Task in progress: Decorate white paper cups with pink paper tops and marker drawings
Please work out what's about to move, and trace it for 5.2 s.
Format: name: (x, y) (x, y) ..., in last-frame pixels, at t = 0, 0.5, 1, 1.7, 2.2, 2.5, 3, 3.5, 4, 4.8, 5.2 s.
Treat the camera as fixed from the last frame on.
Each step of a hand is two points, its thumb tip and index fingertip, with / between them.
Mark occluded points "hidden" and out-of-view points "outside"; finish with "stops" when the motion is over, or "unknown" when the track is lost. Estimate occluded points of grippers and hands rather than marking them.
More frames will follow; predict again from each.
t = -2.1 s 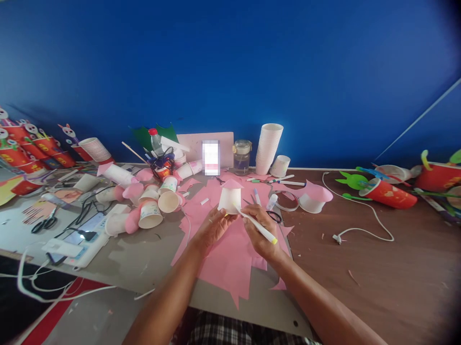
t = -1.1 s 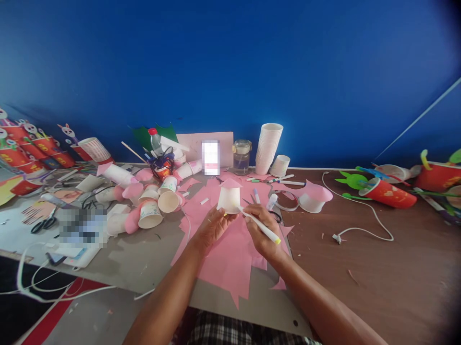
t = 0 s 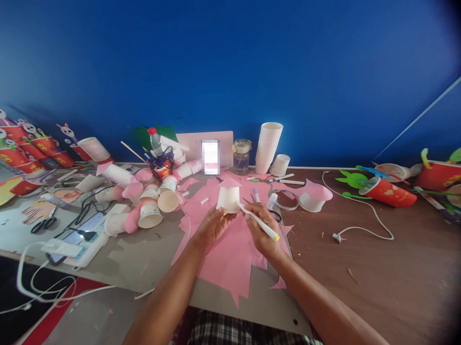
white marker with yellow end: (261, 223) (261, 225) (263, 224) (254, 223) (250, 226) (248, 228) (254, 228) (258, 225) stops
right hand: (249, 215)/(245, 210) (248, 217)/(243, 212) (250, 214)/(246, 208) (243, 218)/(240, 207) (240, 224)/(234, 208) (239, 225)/(232, 210) (243, 224)/(238, 207) (247, 219)/(242, 210) stops

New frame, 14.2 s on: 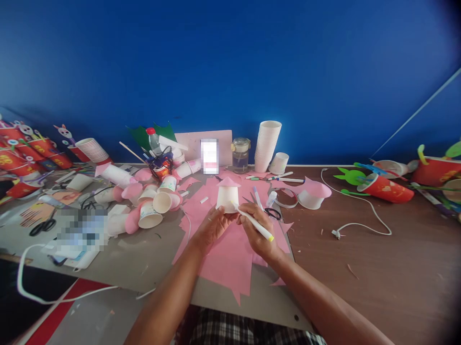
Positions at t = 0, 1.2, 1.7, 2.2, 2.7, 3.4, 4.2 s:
right hand: (244, 217)/(239, 212) (244, 214)/(241, 201) (244, 217)/(238, 206) (241, 220)/(236, 212) (240, 219)/(236, 211) (247, 214)/(244, 200) unknown

